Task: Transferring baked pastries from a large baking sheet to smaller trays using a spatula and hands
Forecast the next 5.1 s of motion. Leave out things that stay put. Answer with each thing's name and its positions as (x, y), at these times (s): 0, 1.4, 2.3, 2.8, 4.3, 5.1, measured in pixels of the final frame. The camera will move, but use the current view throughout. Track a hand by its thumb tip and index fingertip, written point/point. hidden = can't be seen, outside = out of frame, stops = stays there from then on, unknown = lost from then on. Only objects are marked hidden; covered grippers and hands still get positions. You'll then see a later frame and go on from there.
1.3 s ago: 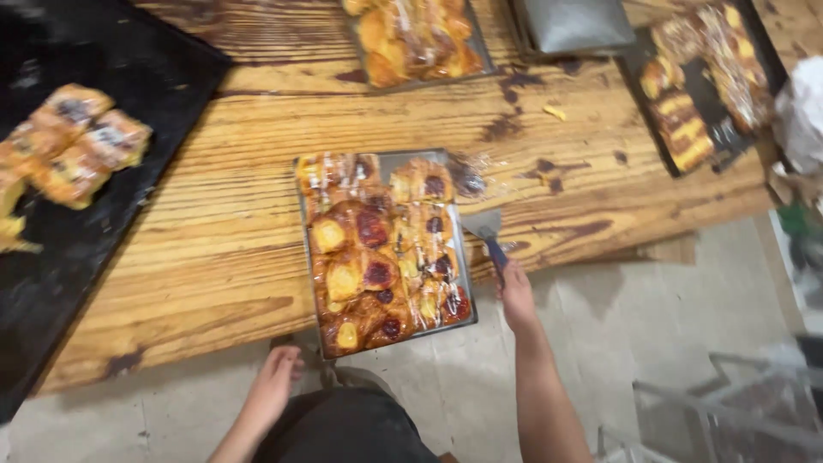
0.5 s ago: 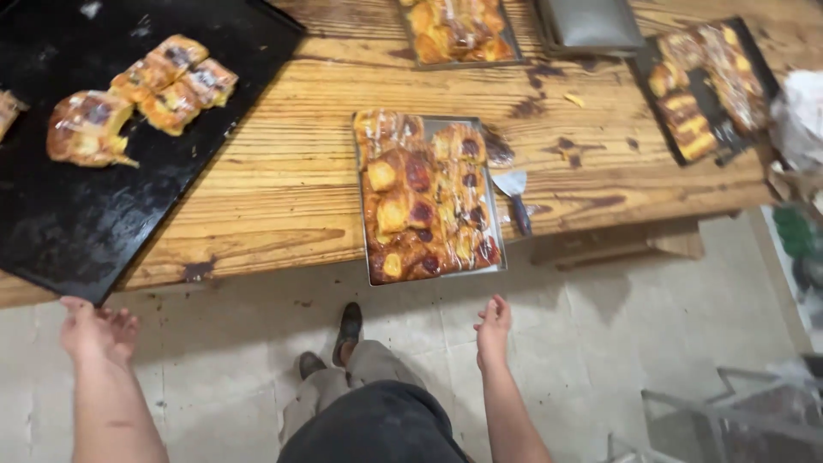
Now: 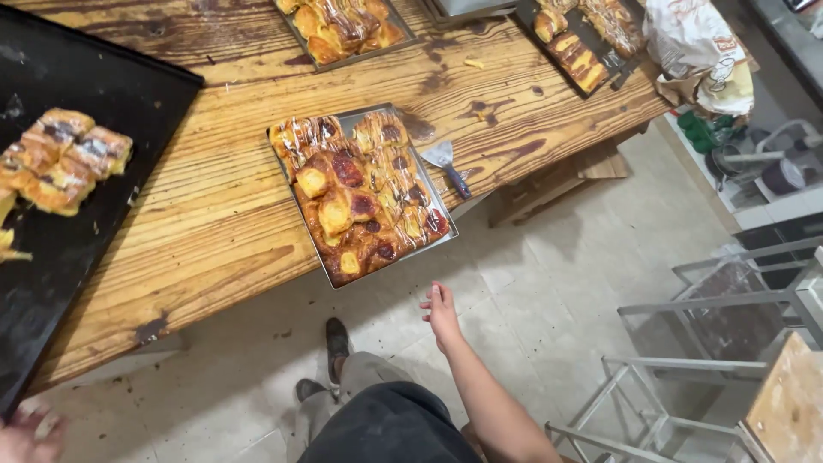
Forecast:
metal spatula with blue handle: (446, 165) (446, 165) (446, 165) (446, 165) (511, 130) (498, 107)
small metal tray full of jam and custard pastries: (361, 193) (351, 185) (186, 68) (182, 15) hidden hidden
shiny shallow metal tray: (473, 6) (473, 6) (473, 6) (473, 6) (473, 6) outside
left hand: (77, 409)/(65, 395) (291, 249)/(311, 266) (93, 104)/(143, 126) (107, 60)/(138, 101) (446, 172)/(445, 172) (432, 1)/(419, 11)
right hand: (437, 287)/(432, 283) (445, 197)/(428, 217) (295, 60)/(295, 81) (293, 36)/(293, 62) (521, 147)/(530, 145) outside

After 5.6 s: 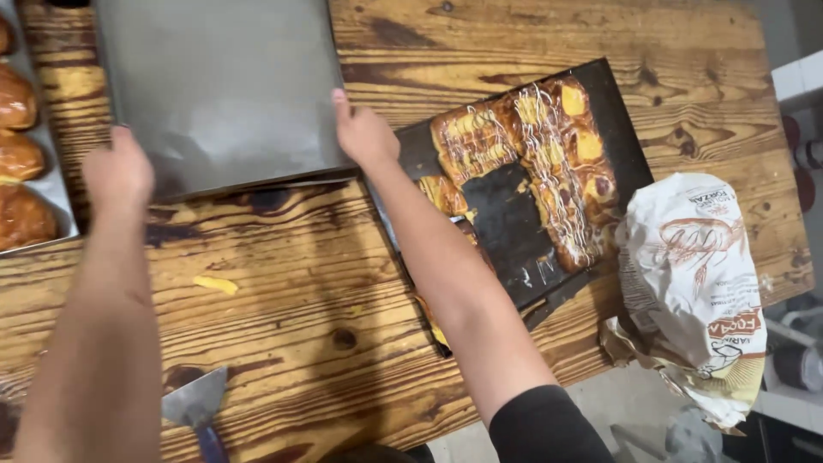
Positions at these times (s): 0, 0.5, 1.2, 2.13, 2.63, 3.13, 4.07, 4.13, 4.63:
metal spatula with blue handle: (201, 414) (201, 414) (201, 414) (188, 396) hidden hidden (624, 189) (617, 188) (615, 152)
shiny shallow metal tray: (221, 84) (311, 274) (300, 335) (274, 319) stops
crumpled white paper flour bag: (692, 286) (692, 286) (692, 286) (692, 286) (746, 248) (754, 190) stops
left hand: (114, 124)/(118, 151) (189, 367)/(228, 373) (246, 462)/(261, 462) (218, 437)/(179, 452) unknown
right hand: (341, 87)/(354, 124) (432, 289)/(435, 307) (428, 377)/(435, 382) (567, 343)/(584, 332) (676, 300)/(695, 278) (665, 328)/(665, 326) (638, 184)/(630, 180) (630, 183)/(622, 181) (628, 144)/(618, 142)

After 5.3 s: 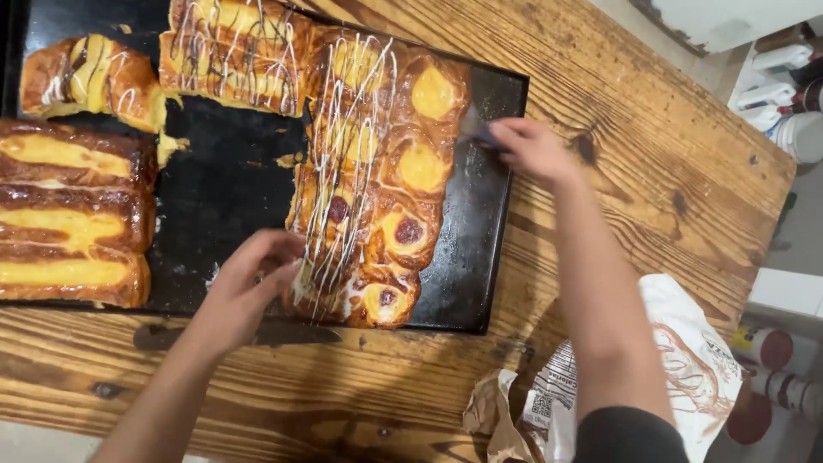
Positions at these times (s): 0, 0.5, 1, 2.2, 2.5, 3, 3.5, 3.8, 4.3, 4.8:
metal spatula with blue handle: (476, 131) (467, 144) (468, 150) (467, 174) (459, 237) (440, 261) (424, 311) (420, 311) (418, 320) (416, 330)
left hand: (293, 269)/(305, 246) (433, 51)/(417, 38) (474, 54)/(434, 54) (300, 137)/(287, 141) (287, 200)/(282, 198) (300, 191)/(306, 207) (297, 262)/(282, 259) (286, 259)/(287, 262) (280, 268)/(288, 269) (286, 243)/(307, 250)
right hand: (491, 132)/(485, 135) (469, 142)/(461, 135) (477, 150)/(468, 145) (478, 169)/(473, 166) (467, 236)/(463, 233) (443, 256)/(431, 253) (421, 327)/(412, 305) (420, 331)/(410, 306) (399, 333)/(392, 316) (404, 347)/(397, 322)

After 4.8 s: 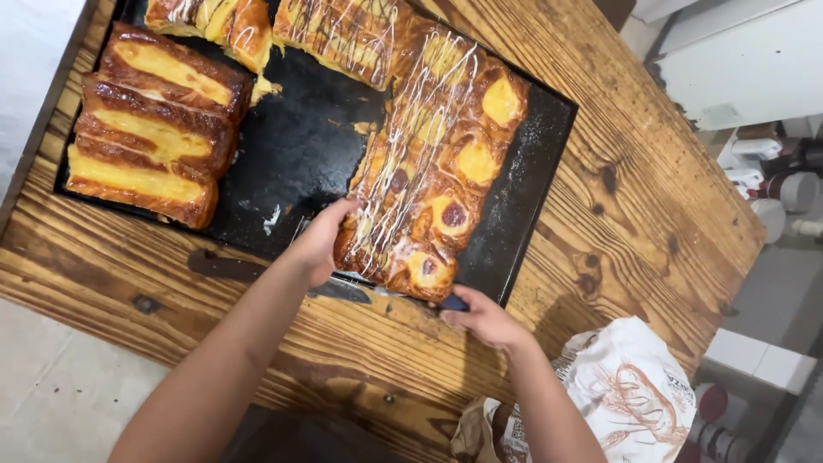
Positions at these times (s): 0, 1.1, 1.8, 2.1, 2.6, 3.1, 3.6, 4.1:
metal spatula with blue handle: (450, 302) (469, 314) (357, 339) (190, 293) (25, 251) outside outside outside
icing-drizzled pastry: (366, 248) (370, 277) (228, 314) outside outside outside outside outside
custard and jam danish: (426, 269) (434, 282) (314, 308) (68, 261) outside outside outside outside
left hand: (349, 200)/(358, 212) (339, 278)/(356, 264) (124, 325)/(202, 291) outside outside outside outside outside
right hand: (438, 315)/(432, 293) (468, 342)/(467, 303) (349, 365)/(357, 325) (178, 326)/(195, 280) (6, 306)/(47, 260) outside outside outside

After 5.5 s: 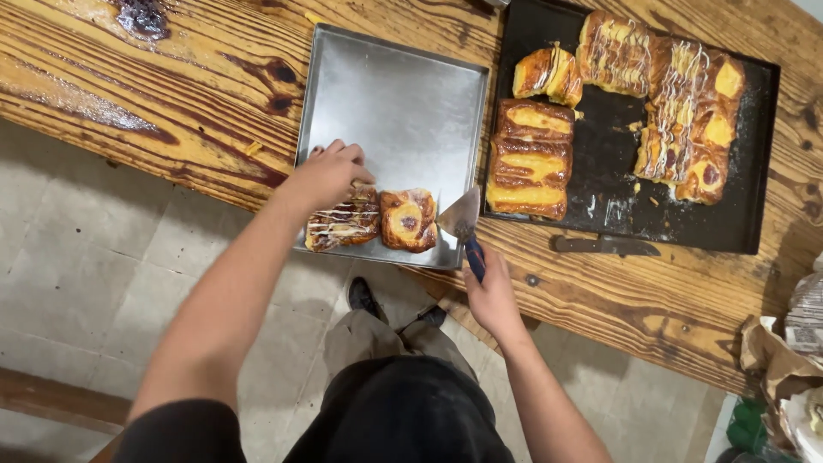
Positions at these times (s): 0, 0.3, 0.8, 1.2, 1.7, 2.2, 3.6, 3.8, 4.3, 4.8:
metal spatula with blue handle: (465, 231) (464, 235) (465, 236) (460, 241) (457, 250) (457, 251) (448, 245) (453, 244) (481, 253) (480, 244)
icing-drizzled pastry: (342, 219) (341, 219) (341, 219) (347, 217) (342, 214) (330, 219) (333, 212) (327, 206) (333, 213) (342, 217)
custard and jam danish: (409, 221) (409, 221) (409, 221) (409, 221) (409, 221) (409, 221) (409, 221) (403, 225) (428, 235) (424, 233)
left hand: (347, 193)/(366, 183) (337, 168)/(342, 170) (161, 101)/(170, 37) (336, 246)/(342, 184) (355, 213)/(341, 177) (368, 196)/(352, 198) (373, 235)/(370, 191) (371, 244)/(386, 195) (416, 257)/(416, 210) (342, 189)/(335, 177)
right hand: (463, 273)/(475, 247) (462, 275)/(475, 249) (465, 272)/(473, 252) (459, 279)/(468, 254) (454, 288)/(464, 264) (453, 290)/(462, 265) (446, 285)/(456, 258) (453, 283)/(463, 257) (477, 292)/(487, 267) (477, 289)/(489, 258)

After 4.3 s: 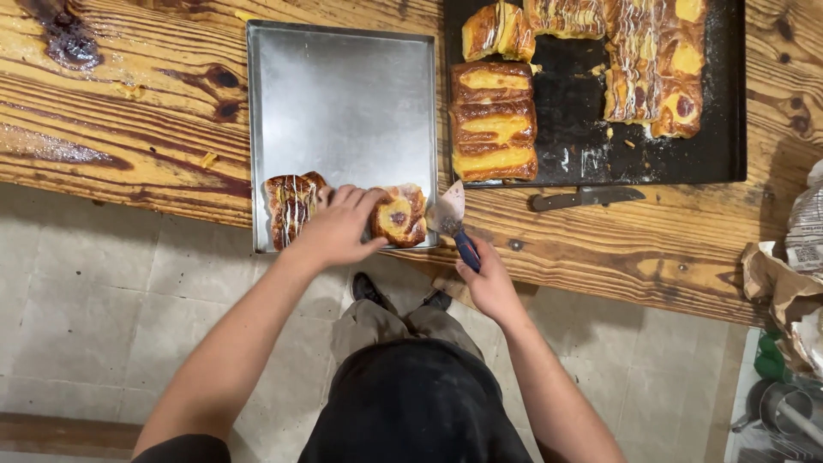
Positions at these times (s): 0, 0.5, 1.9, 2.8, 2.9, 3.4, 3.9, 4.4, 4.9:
metal spatula with blue handle: (455, 225) (452, 216) (722, 135) (703, 128) (695, 130) hidden hidden hidden hidden
icing-drizzled pastry: (294, 208) (305, 212) hidden hidden hidden hidden hidden (312, 212) (312, 212)
joined pair of jam pastries, one iced: (655, 103) (655, 103) (655, 103) (657, 99) (658, 101) (669, 96) (663, 97) (666, 144) (602, 158)
left hand: (386, 240)/(380, 192) (302, 183)/(295, 173) (612, 111)/(593, 101) (610, 72)/(601, 83) (620, 72)/(611, 85) (666, 65)/(666, 76) (636, 65)/(638, 71) (624, 127)/(635, 124) (558, 143)/(564, 140)
right hand: (457, 265)/(464, 238) (455, 261)/(464, 229) (735, 145)/(728, 143) (709, 122)/(694, 119) (699, 123)/(685, 119) (691, 124)/(675, 119) (688, 133)/(673, 126) (701, 175)/(682, 167) (632, 185)/(620, 179)

